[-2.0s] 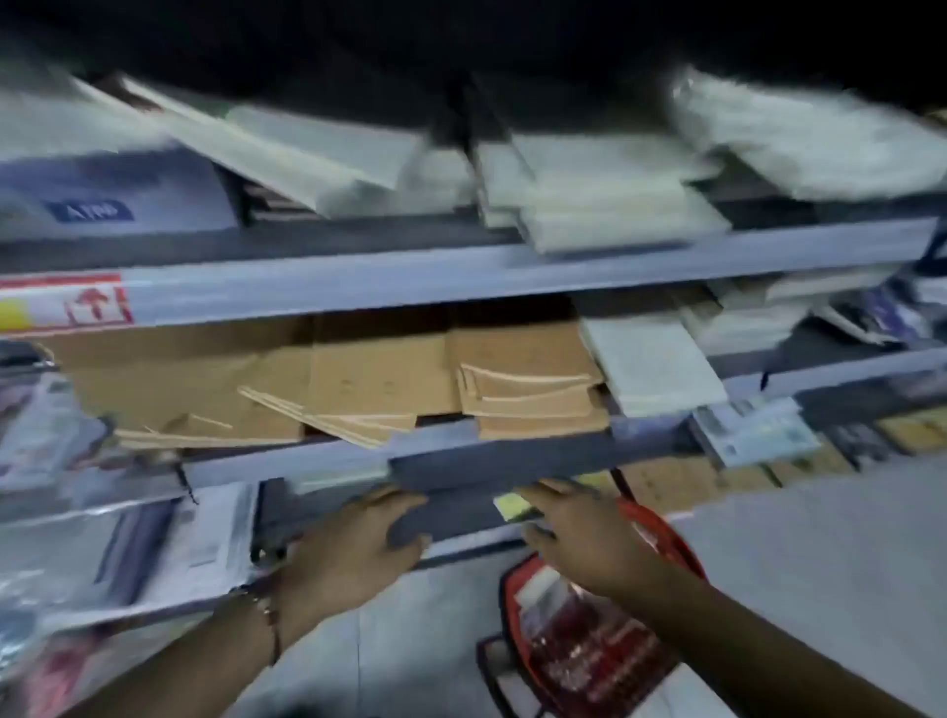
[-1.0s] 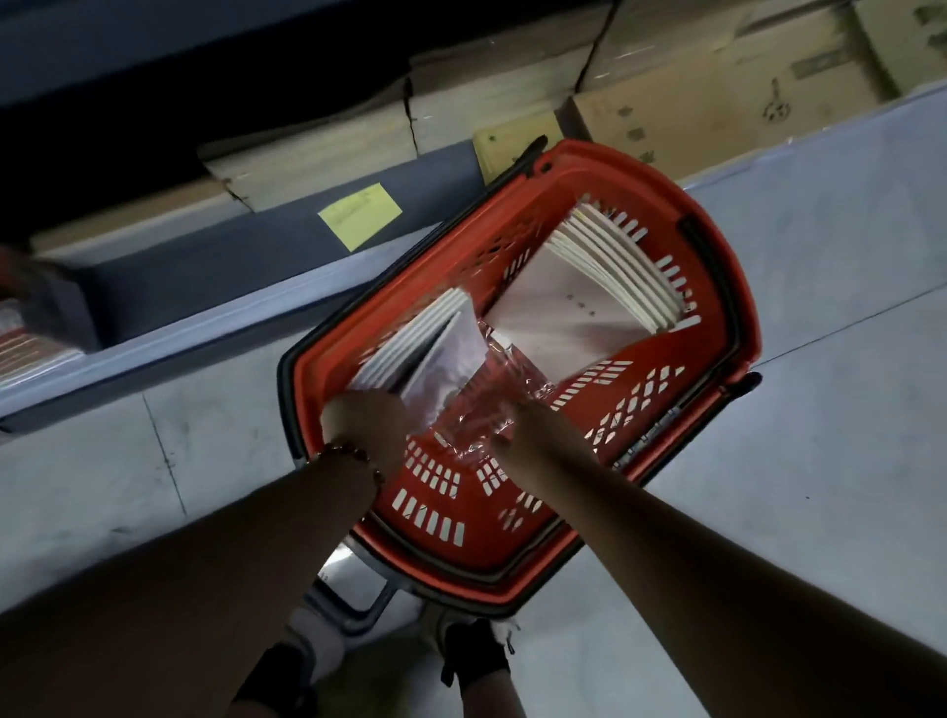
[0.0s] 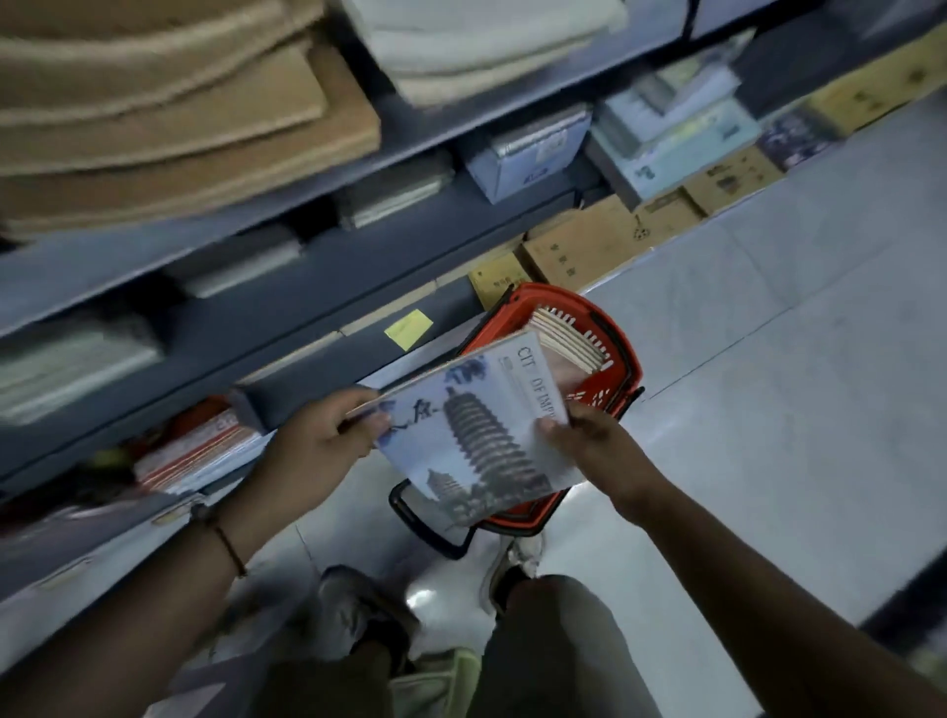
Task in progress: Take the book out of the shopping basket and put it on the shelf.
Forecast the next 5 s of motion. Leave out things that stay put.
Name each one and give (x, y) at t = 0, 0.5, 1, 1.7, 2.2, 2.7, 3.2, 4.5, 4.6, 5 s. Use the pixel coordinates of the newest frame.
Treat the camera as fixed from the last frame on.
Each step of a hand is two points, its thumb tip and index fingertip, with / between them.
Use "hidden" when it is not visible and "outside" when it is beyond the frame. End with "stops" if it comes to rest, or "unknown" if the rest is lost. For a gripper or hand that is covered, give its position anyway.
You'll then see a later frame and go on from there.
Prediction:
blue book with twin pagodas on the cover: (471, 429) outside hidden hidden hidden hidden hidden hidden hidden hidden
grey book with a tiered tower on the cover: (472, 405) (472, 405) (472, 405) (472, 405) (472, 405) (472, 405) (472, 405) (491, 414) (495, 424) (498, 423)
left hand: (385, 416)/(397, 416) outside unknown

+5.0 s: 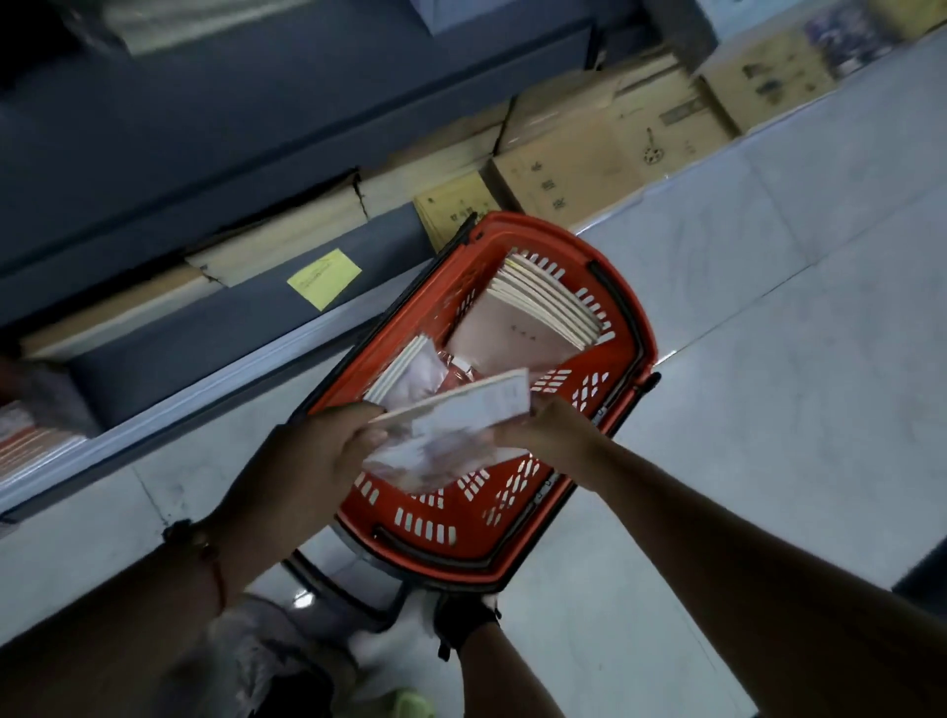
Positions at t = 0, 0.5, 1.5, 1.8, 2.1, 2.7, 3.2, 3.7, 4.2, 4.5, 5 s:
blue book with twin pagodas on the cover: (419, 378) (419, 378) (419, 378) (419, 378) (419, 378) (419, 378) (419, 378) (419, 378) (419, 378) (419, 378) (441, 400)

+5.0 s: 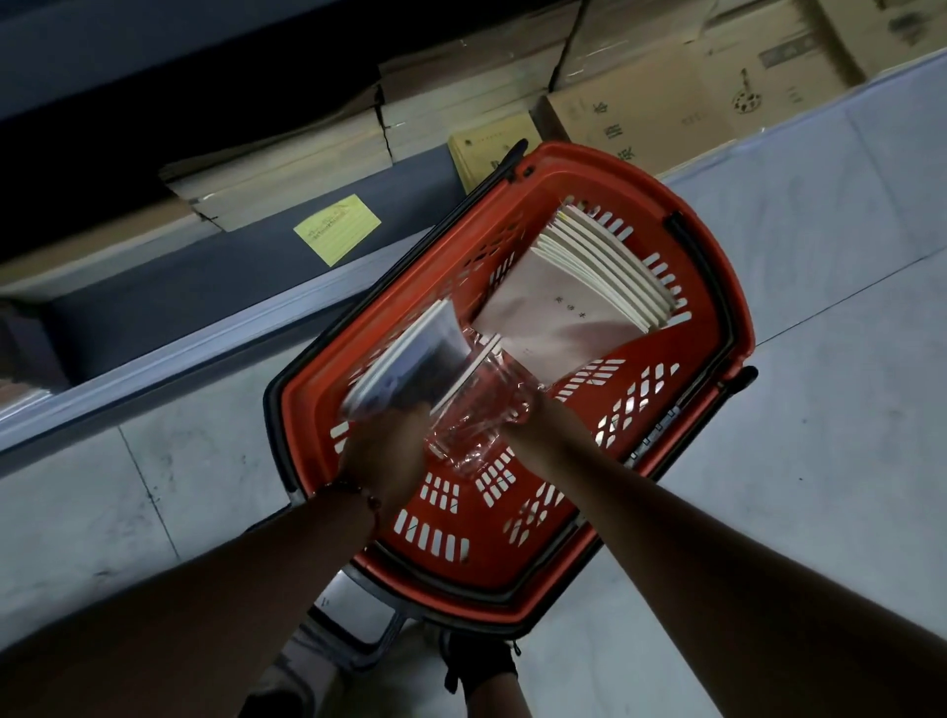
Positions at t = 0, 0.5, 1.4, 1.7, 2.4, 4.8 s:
blue book with twin pagodas on the cover: (465, 383) (452, 431) hidden hidden hidden hidden
left hand: (419, 422)/(425, 413) (337, 404)/(368, 389) unknown
right hand: (504, 417)/(505, 415) (512, 451)/(508, 410) unknown

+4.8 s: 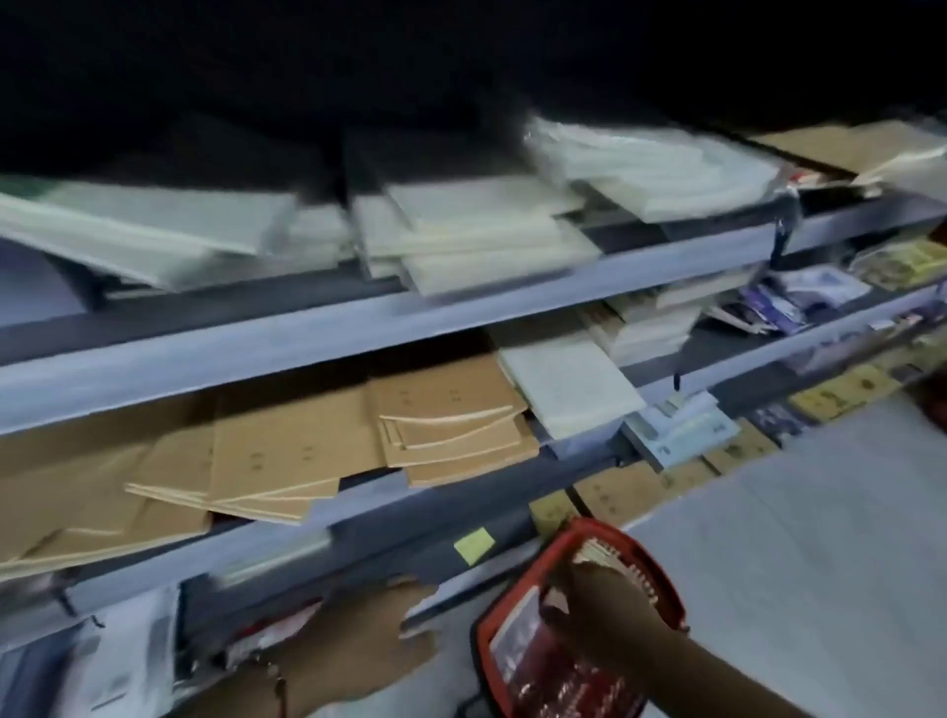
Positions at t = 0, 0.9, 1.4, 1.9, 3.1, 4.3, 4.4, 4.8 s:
blue Xi'an bell tower book: (518, 634) (518, 634) (534, 634) (573, 663) (681, 493) hidden hidden hidden
left hand: (443, 604)/(442, 565) (536, 663)/(531, 649) (528, 658)/(519, 643) (549, 647)/(546, 651) (698, 541)/(678, 524) unknown
right hand: (538, 599)/(539, 580) (596, 693)/(598, 680) (582, 697)/(579, 685) (587, 672)/(587, 667) (772, 535)/(740, 505) unknown

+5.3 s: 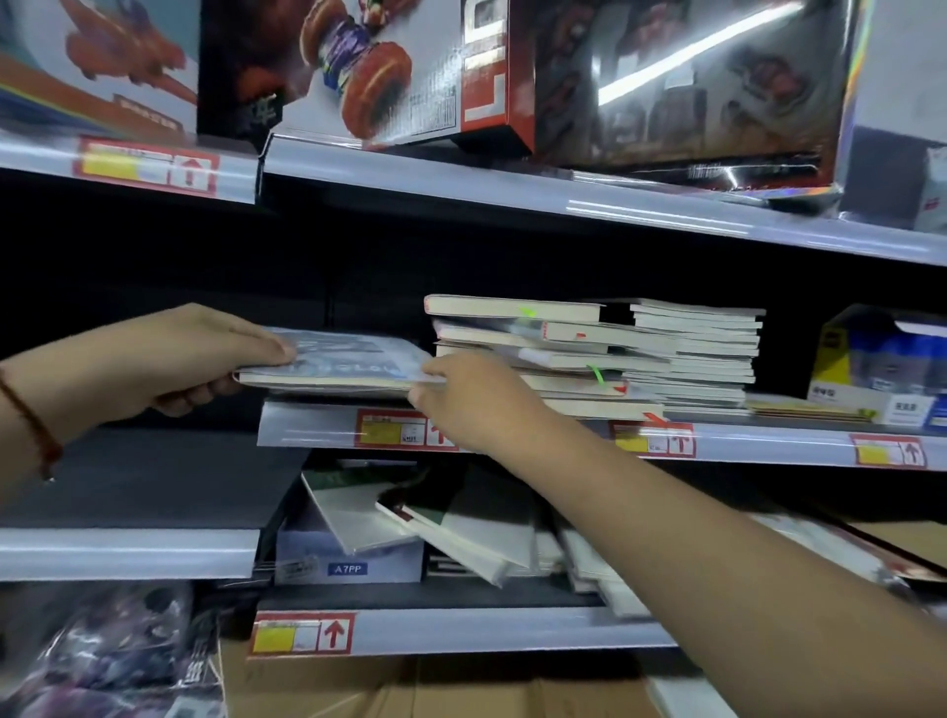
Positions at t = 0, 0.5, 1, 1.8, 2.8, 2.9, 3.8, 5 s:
blue Xi'an bell tower book: outside outside outside outside outside outside outside (227, 386)
left hand: (306, 337)/(307, 351) (207, 346)/(216, 382) outside outside unknown
right hand: (417, 386)/(426, 374) (428, 396)/(440, 376) outside outside unknown

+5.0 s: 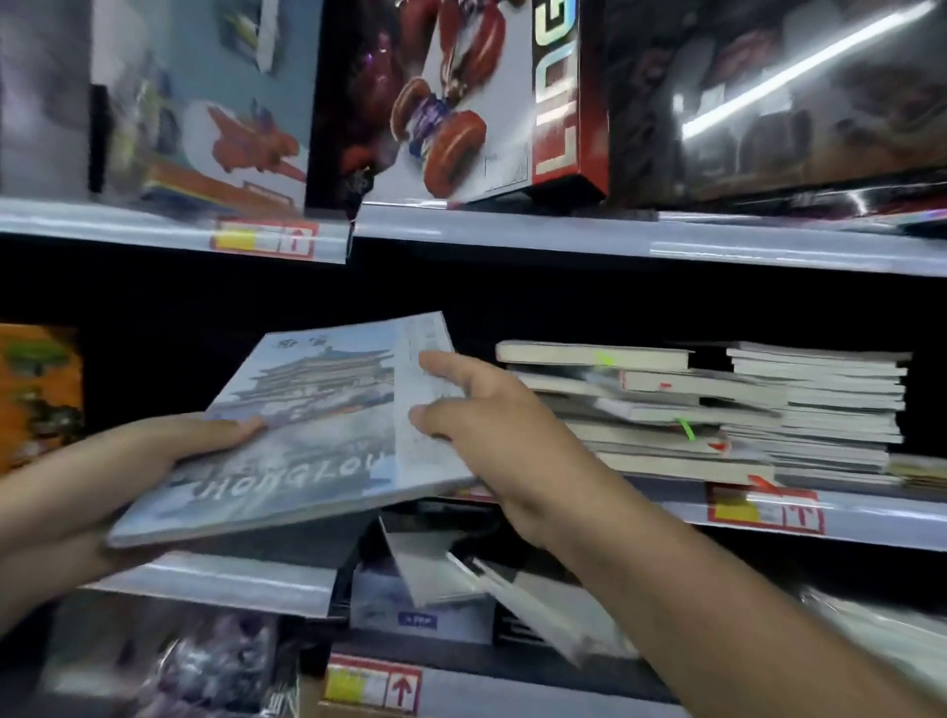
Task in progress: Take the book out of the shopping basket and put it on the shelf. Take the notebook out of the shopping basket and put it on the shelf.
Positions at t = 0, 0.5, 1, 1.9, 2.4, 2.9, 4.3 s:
blue Xi'an bell tower book: (314, 426) (355, 374) (375, 382) hidden hidden hidden hidden
right hand: (416, 408)/(421, 345) (415, 367)/(416, 376) (419, 392)/(422, 413) outside outside outside outside

